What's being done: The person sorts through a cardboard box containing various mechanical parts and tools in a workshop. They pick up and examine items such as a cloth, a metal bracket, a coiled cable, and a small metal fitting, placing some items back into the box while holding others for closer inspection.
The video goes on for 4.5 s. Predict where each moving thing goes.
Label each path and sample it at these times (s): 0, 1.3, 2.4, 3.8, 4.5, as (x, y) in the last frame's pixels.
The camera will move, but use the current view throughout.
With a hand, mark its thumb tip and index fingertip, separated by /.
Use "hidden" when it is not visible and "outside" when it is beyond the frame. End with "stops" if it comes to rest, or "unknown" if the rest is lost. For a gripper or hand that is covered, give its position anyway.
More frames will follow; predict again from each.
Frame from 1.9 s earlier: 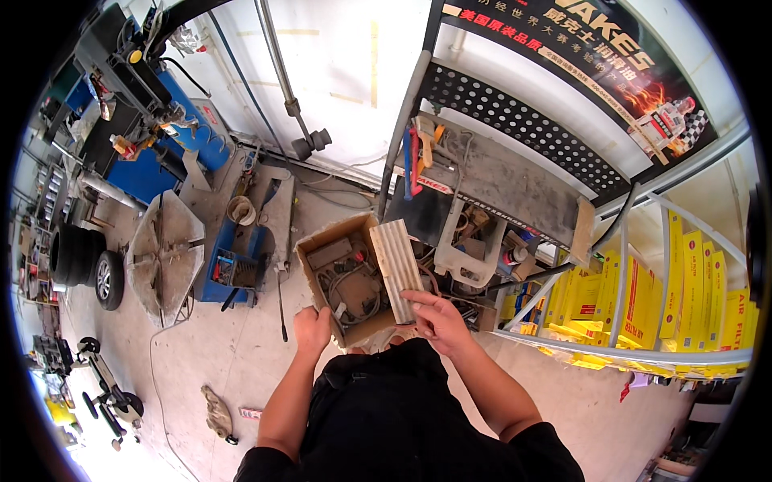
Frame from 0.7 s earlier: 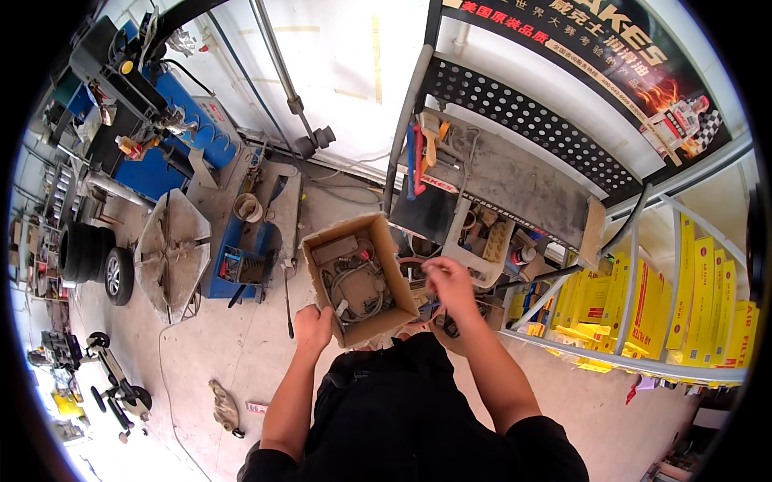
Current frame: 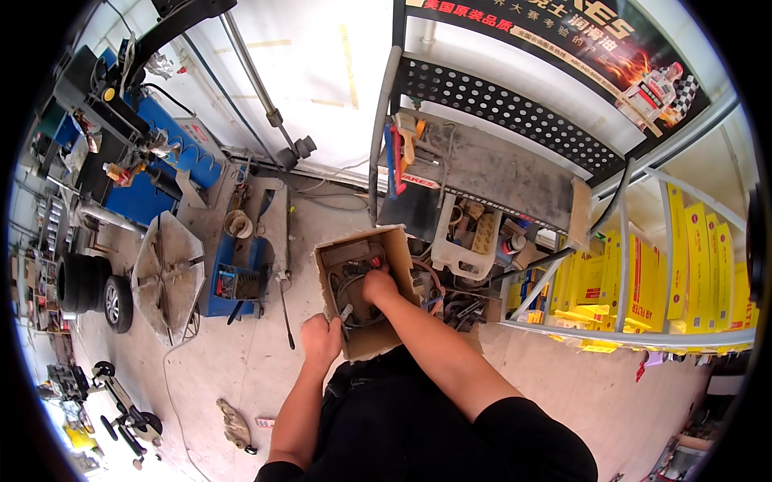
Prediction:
open cardboard box: (365, 289) (361, 290) (361, 291) (356, 287) (343, 283)
coiled gray cable with power strip: (346, 287) (338, 292) (336, 291) (332, 281) (323, 287)
left hand: (335, 318)/(326, 330) (333, 319)/(324, 331) (331, 321)/(322, 333) (325, 316)/(317, 328) (318, 313)/(314, 322)
right hand: (370, 289)/(371, 283) (358, 273)/(359, 261) (353, 267)/(359, 262) (357, 271)/(365, 265) (353, 262)/(346, 261)

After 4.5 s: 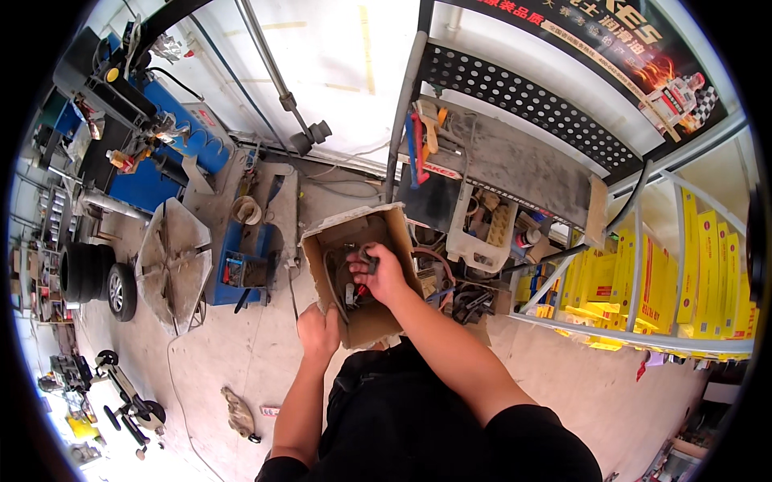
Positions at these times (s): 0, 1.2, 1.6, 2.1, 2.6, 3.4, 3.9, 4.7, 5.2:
open cardboard box: (359, 274) (370, 278) (373, 278) (367, 273) (359, 270) (361, 263) (354, 262) (377, 274) (388, 274)
dark gray metal bracket: (367, 261) hidden hidden (402, 266) (431, 293) (469, 359) hidden hidden hidden
coiled gray cable with power strip: (339, 277) (352, 281) (357, 277) (355, 277) (357, 277) (360, 276) (359, 272) (368, 262) (375, 264)
left hand: (334, 305)/(329, 313) (340, 302)/(333, 312) (342, 300)/(335, 312) (336, 297)/(328, 309) (327, 298)/(318, 311) (324, 285)/(312, 295) (319, 288)/(309, 301) (337, 299)/(326, 311) (348, 296)/(336, 309)
right hand: (370, 252)/(363, 251) (391, 299)/(389, 296) (389, 302)/(387, 302) (413, 274)/(390, 262) (452, 276)/(418, 269) (480, 347)/(471, 346) (511, 294)/(500, 297) (359, 300)/(357, 293) (374, 302)/(366, 289)

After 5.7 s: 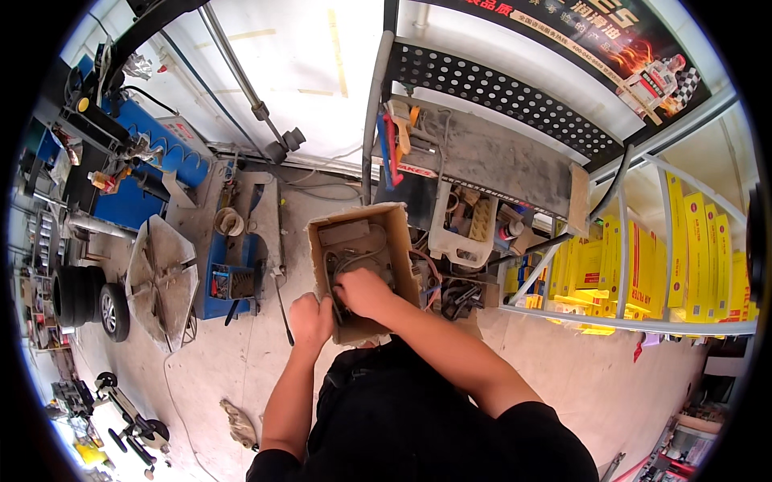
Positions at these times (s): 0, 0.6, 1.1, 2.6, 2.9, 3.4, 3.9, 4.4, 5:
open cardboard box: (363, 270) (355, 262) (363, 266) (349, 277) (336, 271) (341, 255) (346, 254) (352, 250) (355, 243)
coiled gray cable with power strip: (355, 263) (355, 272) (362, 276) (341, 290) (352, 288) (366, 267) (354, 247) (411, 233) (386, 266)
left hand: (327, 297)/(317, 311) (319, 285)/(309, 299) (326, 289)/(314, 301) (319, 307)/(311, 320) (315, 301)/(309, 314) (315, 288)/(312, 298) (321, 282)/(317, 293) (327, 278)/(323, 289) (330, 272)/(326, 283)
right hand: (345, 289)/(341, 287) (474, 329)/(470, 328) (486, 291)/(482, 293) (334, 262)/(330, 277) (342, 257)/(337, 263) (354, 244)/(356, 242) (373, 227)/(364, 220) (415, 198)/(410, 207) (407, 208)/(419, 234)

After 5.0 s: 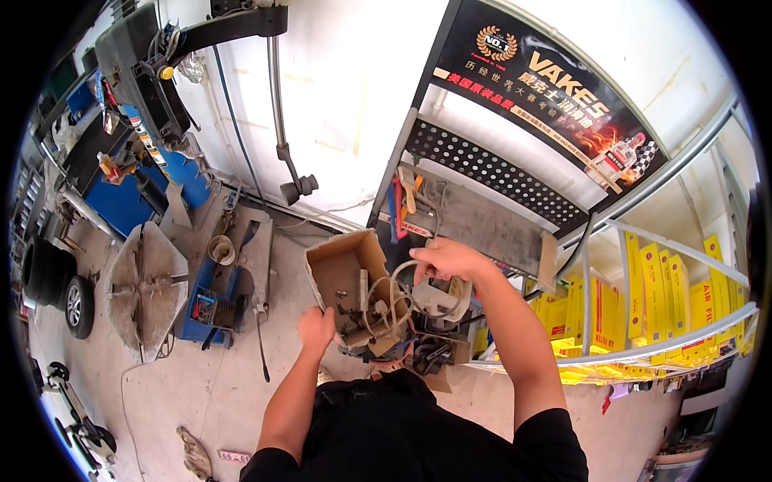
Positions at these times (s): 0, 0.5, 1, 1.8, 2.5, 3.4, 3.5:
open cardboard box: (353, 286) (341, 276) (341, 285) (342, 294) (330, 276) (333, 270) (333, 266)
coiled gray cable with power strip: (391, 302) (385, 314) (429, 256) (571, 224) (611, 337) (620, 354) (628, 348)
left hand: (328, 309)/(321, 319) (318, 303)/(313, 315) (318, 307)/(312, 318) (320, 313)/(314, 323) (302, 296)/(292, 304) (305, 291)/(290, 294) (304, 289)/(290, 292)
right hand: (415, 255)/(420, 278) (405, 291)/(399, 292) (465, 222)/(456, 225) (672, 171)/(661, 157) (656, 334)/(652, 328) (658, 349)/(654, 349) (667, 346)/(662, 345)

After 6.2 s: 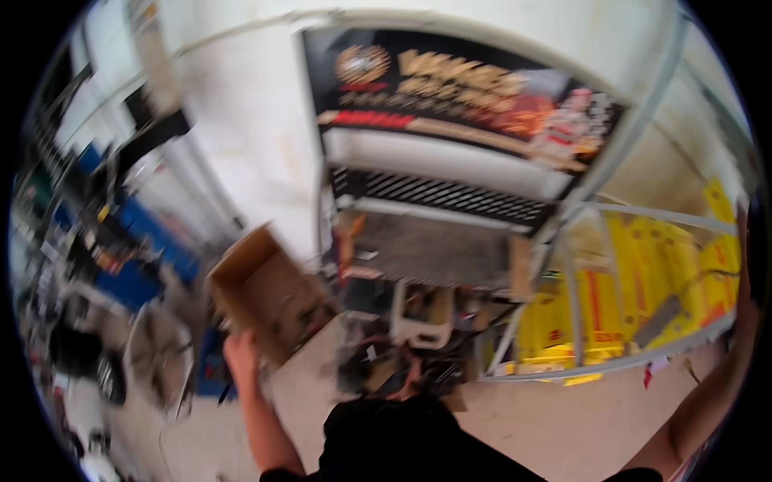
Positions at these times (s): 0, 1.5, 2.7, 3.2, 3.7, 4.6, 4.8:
open cardboard box: (270, 295) (271, 367) (290, 362) (300, 365) (302, 370) (297, 368) (296, 368)
small metal fittings: hidden (272, 380) hidden hidden (305, 363) hidden hidden
left hand: (244, 335)/(245, 343) (248, 393)/(245, 405) (268, 391)/(264, 404) (278, 394)/(275, 407) (283, 392)/(280, 404) (273, 389)/(270, 402) (272, 390)/(270, 401)

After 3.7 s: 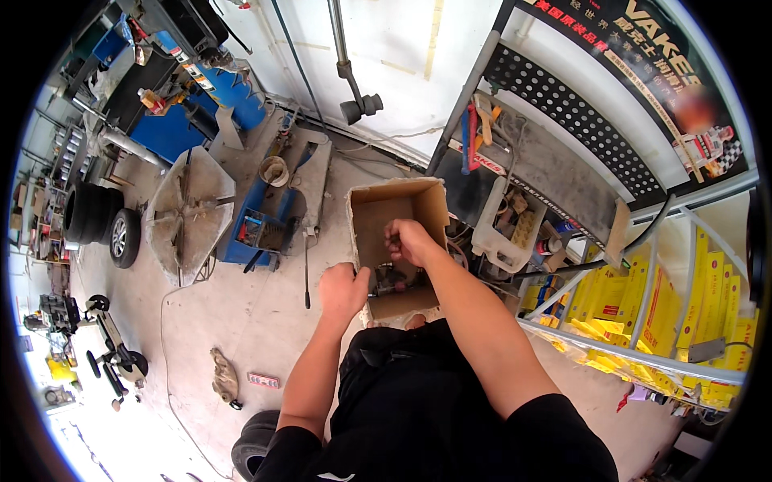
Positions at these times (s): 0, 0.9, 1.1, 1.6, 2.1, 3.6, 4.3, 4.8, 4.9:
small metal fittings: (393, 240) hidden hidden hidden hidden hidden (395, 221) hidden hidden
right hand: (388, 232)/(384, 237) (397, 257)/(396, 252) (398, 257)/(397, 254) (406, 237)/(404, 233) (403, 254)/(403, 255) (399, 252)/(399, 254) (395, 218)/(390, 223) (399, 263)/(400, 260) (394, 267)/(397, 265)

